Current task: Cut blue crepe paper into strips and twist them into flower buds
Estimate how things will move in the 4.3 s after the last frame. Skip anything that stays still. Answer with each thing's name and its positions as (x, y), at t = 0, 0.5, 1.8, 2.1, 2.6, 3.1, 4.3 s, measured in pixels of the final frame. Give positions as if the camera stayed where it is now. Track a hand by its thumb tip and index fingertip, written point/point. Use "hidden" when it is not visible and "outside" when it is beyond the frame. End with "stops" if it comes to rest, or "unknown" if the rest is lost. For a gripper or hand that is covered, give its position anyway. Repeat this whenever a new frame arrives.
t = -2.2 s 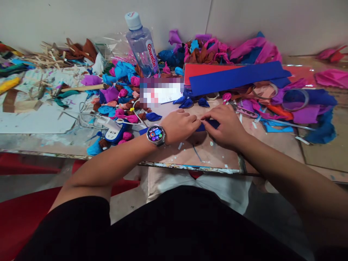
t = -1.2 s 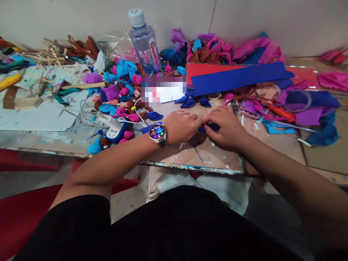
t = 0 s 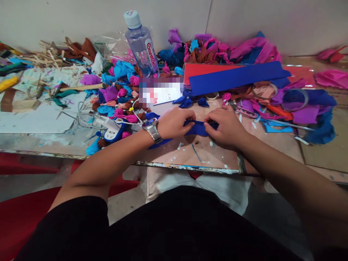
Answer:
left hand: (192, 124)/(194, 123) (183, 118)/(185, 119) (188, 119)/(188, 124) (192, 120)/(190, 122) (193, 126)/(189, 130) (197, 125)/(195, 129) (196, 126)/(198, 130)
right hand: (205, 125)/(205, 126) (208, 122)/(209, 124) (212, 118)/(212, 120) (208, 123)/(208, 125) (204, 126)/(202, 126) (204, 126)/(202, 127) (203, 125)/(199, 128)

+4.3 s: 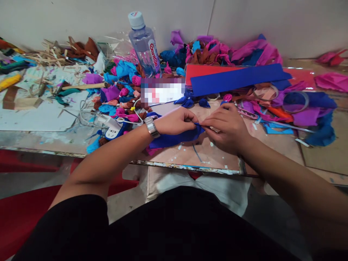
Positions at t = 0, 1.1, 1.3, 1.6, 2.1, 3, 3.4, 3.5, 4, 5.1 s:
blue crepe paper strip: (193, 134) (198, 131) (199, 129) (201, 129) (201, 128) (200, 128) (202, 129) (202, 128) (201, 126) (199, 121)
left hand: (197, 126)/(198, 131) (201, 124)/(198, 128) (201, 123)/(198, 126) (201, 123)/(200, 124) (201, 125)/(202, 124) (200, 124)/(198, 127) (201, 125)/(201, 126) (200, 125)/(200, 126) (197, 126)/(198, 125) (185, 113)/(187, 113)
right hand: (204, 125)/(200, 128) (204, 123)/(202, 124) (204, 123)/(202, 123) (205, 122)/(202, 122) (206, 123)/(205, 122) (205, 124)/(204, 123) (206, 124)/(203, 125) (206, 123)/(204, 124) (207, 123)/(204, 123) (214, 117)/(213, 118)

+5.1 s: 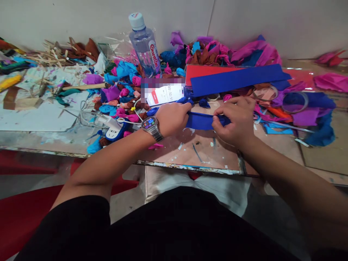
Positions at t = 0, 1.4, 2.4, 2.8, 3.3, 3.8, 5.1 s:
blue crepe paper strip: (200, 121) (199, 116) (202, 119) (205, 108) (207, 105) (201, 121) (193, 133)
left hand: (185, 113)/(187, 114) (180, 110)/(181, 110) (193, 113)/(192, 115) (184, 102)/(182, 106) (175, 101)/(181, 94) (191, 100)/(189, 108) (194, 128)/(196, 131)
right hand: (214, 117)/(213, 118) (220, 112)/(220, 112) (216, 113)/(216, 113) (233, 99)/(234, 100) (234, 100)/(233, 101) (218, 114)/(217, 115) (202, 125)/(199, 126)

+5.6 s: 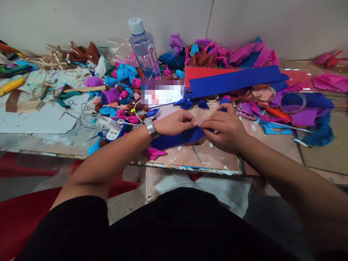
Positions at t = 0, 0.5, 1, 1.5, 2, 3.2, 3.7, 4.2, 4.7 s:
blue crepe paper strip: (192, 135) (193, 134) (195, 133) (197, 133) (199, 131) (200, 131) (200, 131) (201, 132) (198, 135)

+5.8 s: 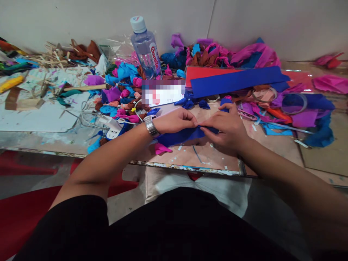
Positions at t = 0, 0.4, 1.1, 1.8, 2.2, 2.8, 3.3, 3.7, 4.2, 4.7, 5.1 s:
blue crepe paper strip: (193, 133) (197, 133) (202, 129) (201, 128) (202, 128) (202, 127) (203, 126) (202, 127) (203, 128) (202, 122) (201, 118)
left hand: (198, 125)/(196, 131) (200, 126)/(197, 131) (202, 124)/(201, 126) (200, 124)/(200, 125) (198, 125)/(199, 126) (199, 126)/(199, 126) (200, 125)/(197, 129) (198, 125)/(195, 129) (200, 124)/(197, 129) (184, 120)/(190, 120) (180, 116)/(185, 118)
right hand: (202, 128)/(198, 128) (203, 126)/(201, 127) (204, 122)/(203, 124) (202, 123)/(203, 123) (203, 123)/(203, 124) (205, 122)/(205, 123) (207, 123)/(212, 125) (207, 124)/(211, 125) (208, 124)/(211, 124) (215, 118)/(217, 119) (218, 113)/(220, 115)

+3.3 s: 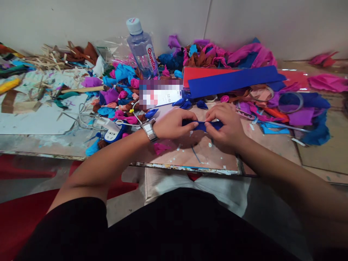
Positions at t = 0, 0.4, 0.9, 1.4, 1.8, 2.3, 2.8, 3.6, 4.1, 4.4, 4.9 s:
blue crepe paper strip: (201, 126) (200, 127) (201, 128) (200, 122) (199, 118) (199, 129) (195, 132) (192, 133) (192, 132) (192, 132) (194, 130)
left hand: (198, 125)/(195, 129) (196, 126)/(193, 130) (197, 124)/(195, 129) (182, 120)/(188, 120) (178, 116)/(183, 118) (196, 126)/(193, 129) (197, 129)/(193, 134) (192, 129)/(196, 134) (198, 125)/(195, 131) stops
right hand: (205, 124)/(209, 125) (205, 124)/(209, 125) (206, 124)/(209, 124) (212, 118)/(214, 119) (216, 113)/(217, 115) (204, 124)/(206, 125) (200, 125)/(198, 126) (199, 128)/(197, 130) (200, 127)/(197, 127) (200, 126)/(197, 126) (201, 123)/(200, 123)

